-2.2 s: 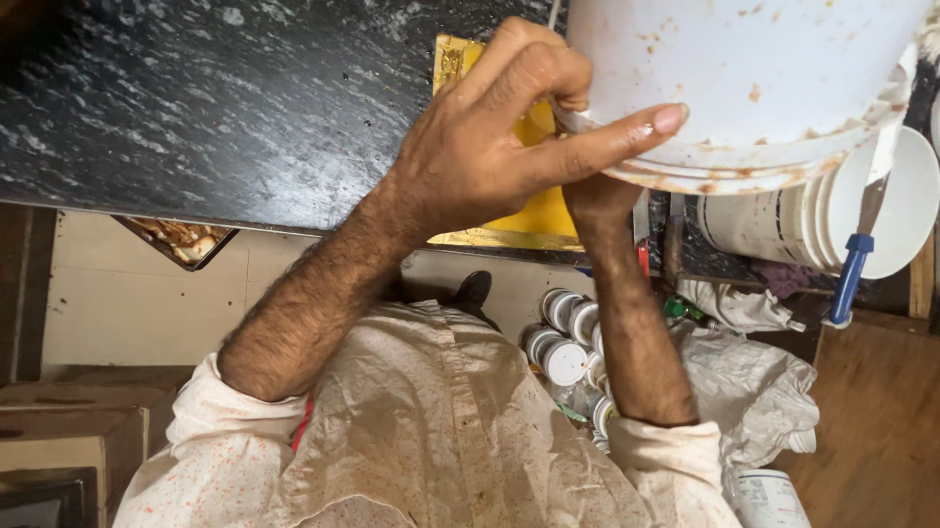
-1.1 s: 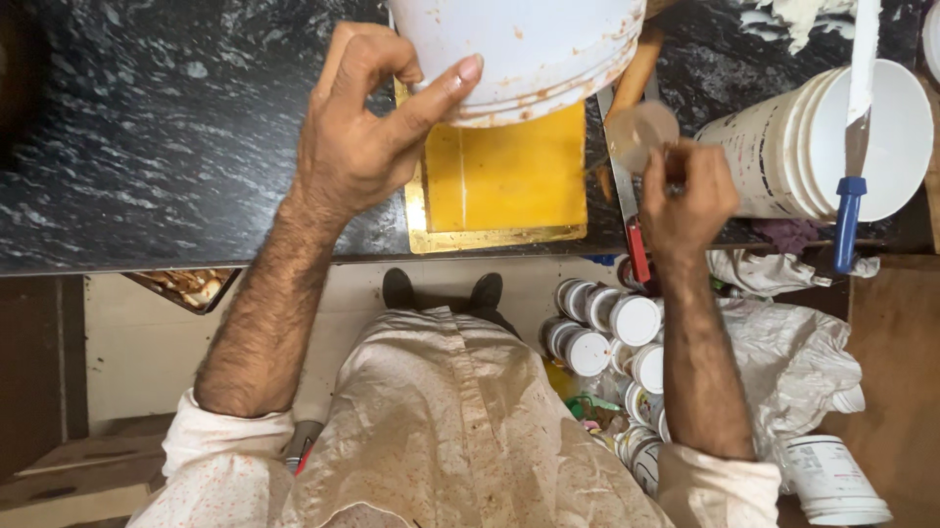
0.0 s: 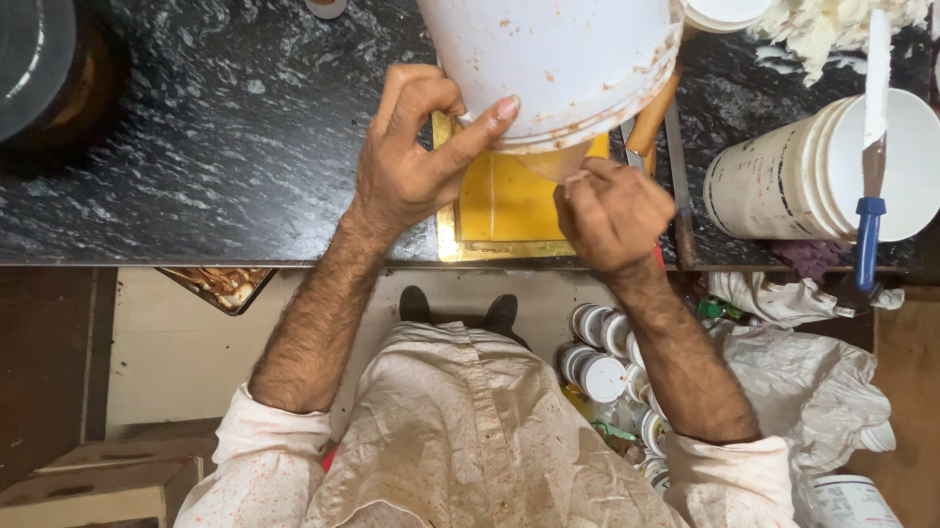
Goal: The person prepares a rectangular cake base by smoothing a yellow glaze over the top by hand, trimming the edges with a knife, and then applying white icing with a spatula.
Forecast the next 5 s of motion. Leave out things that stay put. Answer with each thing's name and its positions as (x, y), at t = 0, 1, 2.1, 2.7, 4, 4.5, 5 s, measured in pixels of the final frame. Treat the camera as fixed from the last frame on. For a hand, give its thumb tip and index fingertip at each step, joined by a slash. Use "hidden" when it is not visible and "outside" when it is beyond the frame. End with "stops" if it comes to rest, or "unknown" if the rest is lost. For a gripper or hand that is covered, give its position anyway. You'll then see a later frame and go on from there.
stained white plastic bucket with handle: (555, 70) (178, 117) (178, 117) (178, 117) hidden hidden hidden
long red-handled knife: (637, 161) (608, 167) (610, 184) (626, 198) (568, 202) (560, 213) (557, 213)
left hand: (481, 125)/(515, 105) (129, 172)/(130, 162) (573, 195)/(567, 160) (608, 189)/(601, 172) (566, 126)/(564, 93) unknown
right hand: (562, 174)/(573, 177) (616, 288)/(631, 250) (599, 299)/(609, 276) (620, 319)/(617, 305) (570, 311)/(577, 296) (558, 314)/(568, 312) (565, 300)/(572, 301)

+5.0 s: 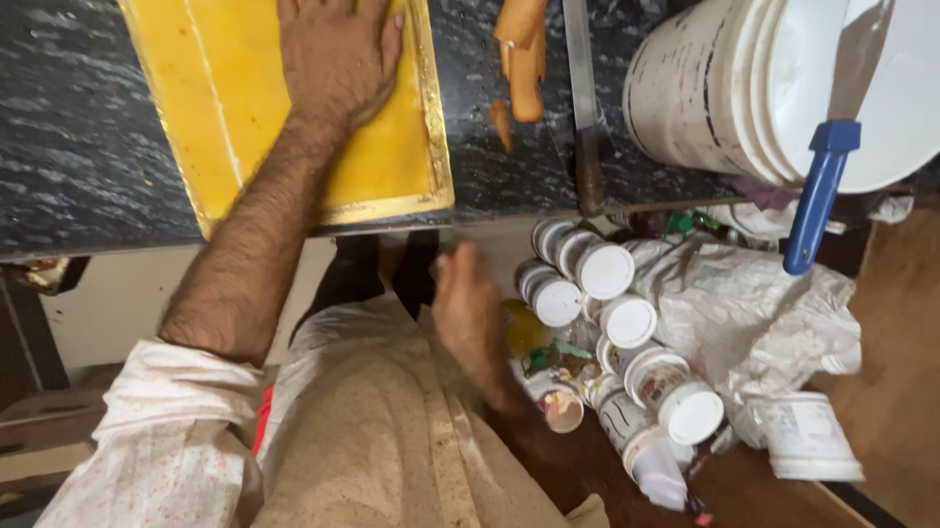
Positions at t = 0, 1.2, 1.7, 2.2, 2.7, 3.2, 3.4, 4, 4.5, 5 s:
yellow glazed cake on gold board: (279, 103) (279, 103) (279, 103) (279, 103) (279, 103) (279, 103) (279, 103) (301, 82) (312, 83) (228, 96)
long red-handled knife: (436, 147) (538, 106) stops
long dark-handled knife: (582, 100) (434, 118) (427, 115) (421, 126) (423, 159) (428, 129) (435, 158) (495, 98) (430, 34) (348, 1)
left hand: (398, 25)/outside outside unknown
right hand: (445, 265)/(458, 262) (433, 244)/(463, 216) (424, 233)/(456, 202) (417, 230)/(445, 206) (414, 264)/(444, 235) (413, 238)/(440, 214) (424, 280)/(449, 256) (468, 219)/(495, 201) (449, 186)/(472, 160) (415, 119)/(398, 97)

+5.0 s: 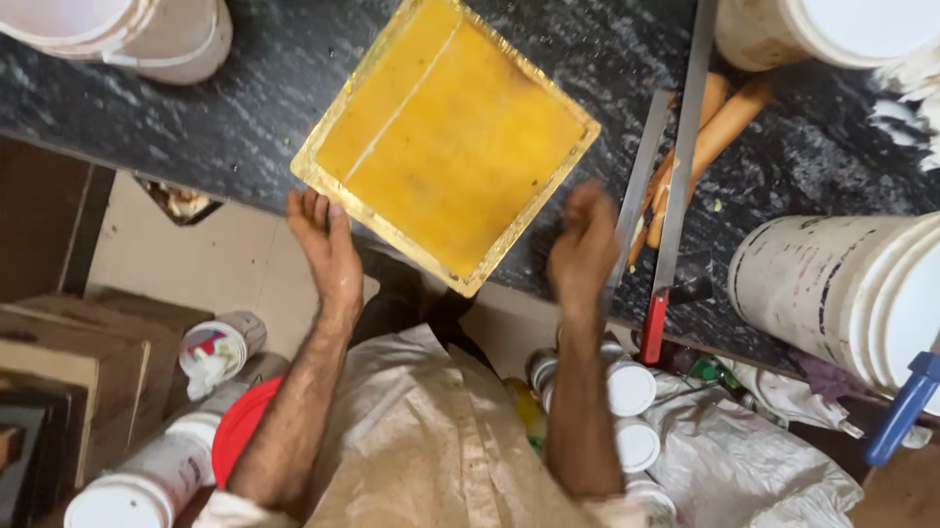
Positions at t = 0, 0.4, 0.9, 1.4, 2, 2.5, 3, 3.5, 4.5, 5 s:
yellow glazed cake on gold board: (445, 144) (456, 141) (462, 133) (447, 139) stops
long dark-handled knife: (639, 191) (639, 191) (675, 216) (585, 174) (569, 169) (589, 218) (556, 228) (568, 202) (583, 180) (577, 155)
left hand: (335, 210)/(294, 190) (351, 124)/(313, 97) (409, 124)/(350, 50) (508, 113)/(506, 51) (543, 108)/(547, 69) (527, 138)/(533, 99) (534, 184)/(543, 138) (537, 188)/(550, 141) (562, 72)/(570, 29) (563, 69)/(570, 29)
right hand: (580, 217)/(574, 195) (601, 217)/(604, 186) (602, 312)/(643, 277) (525, 287)/(560, 262) (516, 267)/(545, 247) (518, 301)/(547, 282) (507, 306)/(537, 283) (511, 292)/(540, 269) (529, 285)/(556, 260) (535, 254)/(561, 229)

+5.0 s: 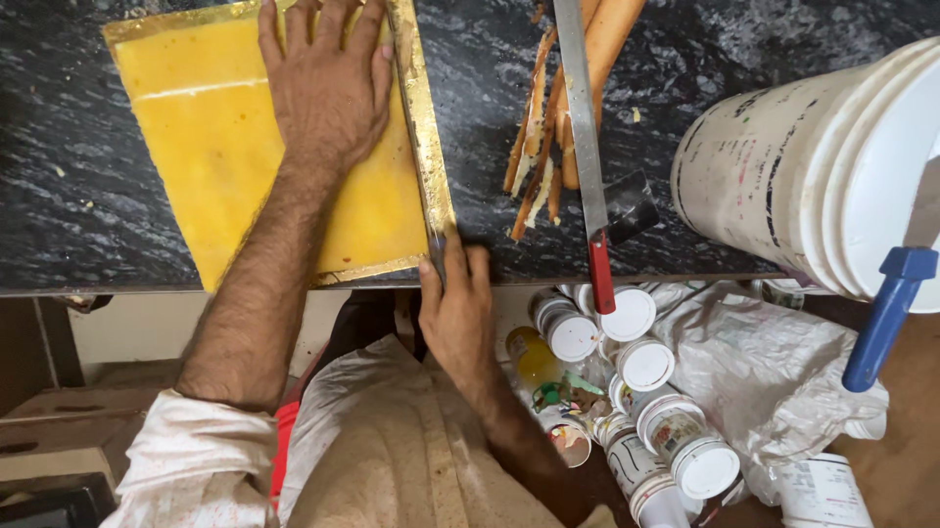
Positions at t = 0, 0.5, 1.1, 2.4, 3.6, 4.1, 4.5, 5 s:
yellow glazed cake on gold board: (282, 142) (282, 142) (323, 147) (260, 179) (237, 194) (254, 187) (278, 207) (278, 207)
long dark-handled knife: (417, 154) (500, 163) (491, 168) (491, 168) (491, 168) (491, 168) (535, 148) (424, 199)
left hand: (382, 48)/outside (145, 258)/(129, 257) (211, 312)/(273, 267) (185, 299)/(172, 281) (219, 272)/(108, 246) (230, 284)/(120, 233) (366, 219)/(295, 147) (387, 130)/(360, 70)
right hand: (428, 268)/(452, 229) (477, 285)/(498, 254) (399, 322)/(377, 293) (505, 277)/(503, 223) (475, 256)/(488, 213) (454, 243)/(450, 222) (559, 290)/(582, 235) (447, 310)/(468, 274)

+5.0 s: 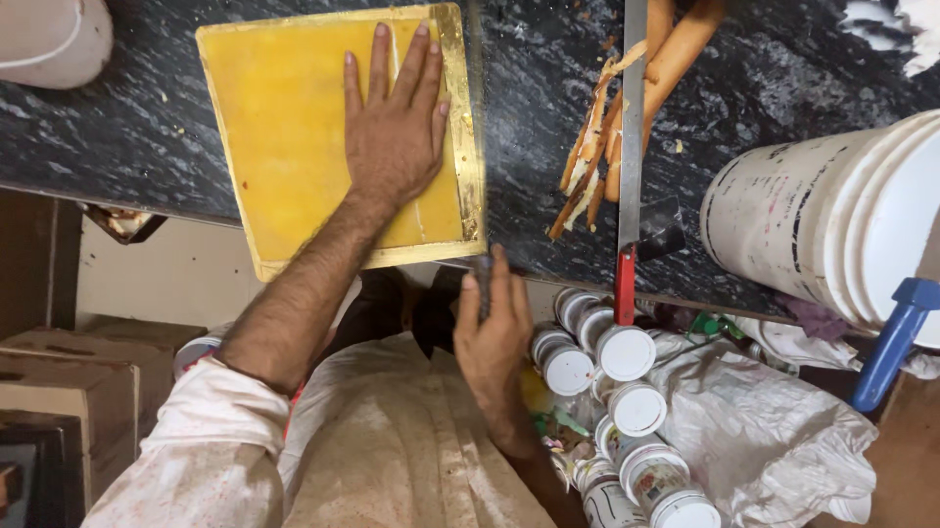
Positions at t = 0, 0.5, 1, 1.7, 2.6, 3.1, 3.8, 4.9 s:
yellow glazed cake on gold board: (345, 142) (345, 142) (345, 142) (345, 142) (345, 142) (345, 142) (352, 145) (316, 173)
long dark-handled knife: (482, 161) (450, 180) (446, 207) (455, 210) (454, 189) (453, 168) (521, 180) (567, 189)
left hand: (449, 106)/(435, 48) (436, 106)/(427, 53) (437, 147)/(426, 90) (439, 149)/(433, 94) (425, 99)/(413, 48) (424, 88)/(414, 36) (250, 282)/(302, 257) (238, 248)/(215, 206)
right hand: (474, 280)/(499, 250) (450, 277)/(474, 242) (444, 295)/(466, 262) (447, 295)/(469, 263) (457, 294)/(481, 265) (453, 274)/(469, 244) (512, 293)/(533, 267) (554, 302)/(572, 281)

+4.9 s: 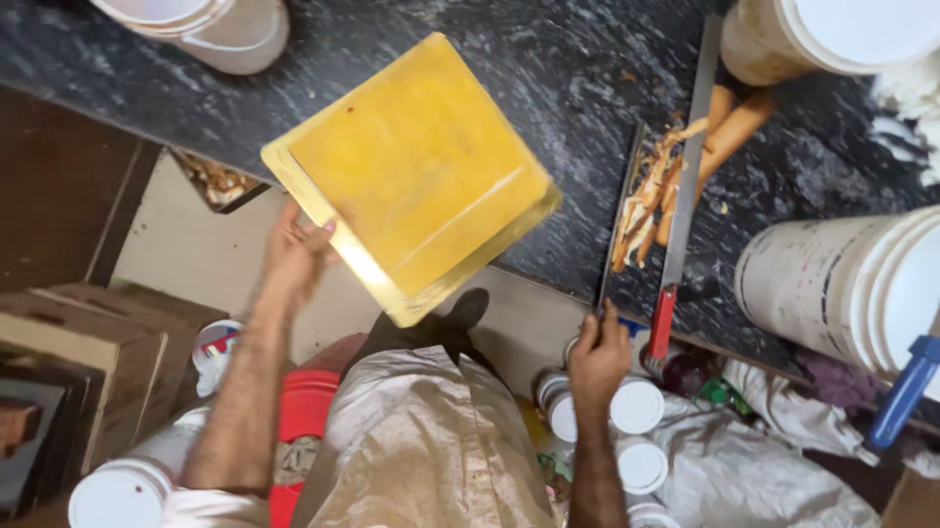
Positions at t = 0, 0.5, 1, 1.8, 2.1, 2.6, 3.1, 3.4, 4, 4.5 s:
long dark-handled knife: (620, 220) (595, 217) (510, 203) (507, 226) (501, 232) (503, 226) (505, 247) (511, 251) (643, 204) (643, 204)
left hand: (336, 223)/(324, 186) (421, 112)/(404, 75) (509, 159)/(515, 117) (506, 165)/(511, 126) (502, 192)/(507, 152) (504, 195)/(508, 152) (504, 197)/(512, 154) (497, 189)/(500, 146) (300, 192)/(279, 158) (278, 222)/(267, 194)
right hand: (589, 320)/(607, 304) (557, 316)/(563, 315) (484, 278)/(507, 265) (484, 295)/(508, 284) (478, 304)/(503, 289) (481, 292)/(505, 274) (481, 310)/(507, 292) (496, 309)/(526, 288) (520, 290)/(547, 262) (569, 156)/(546, 114)

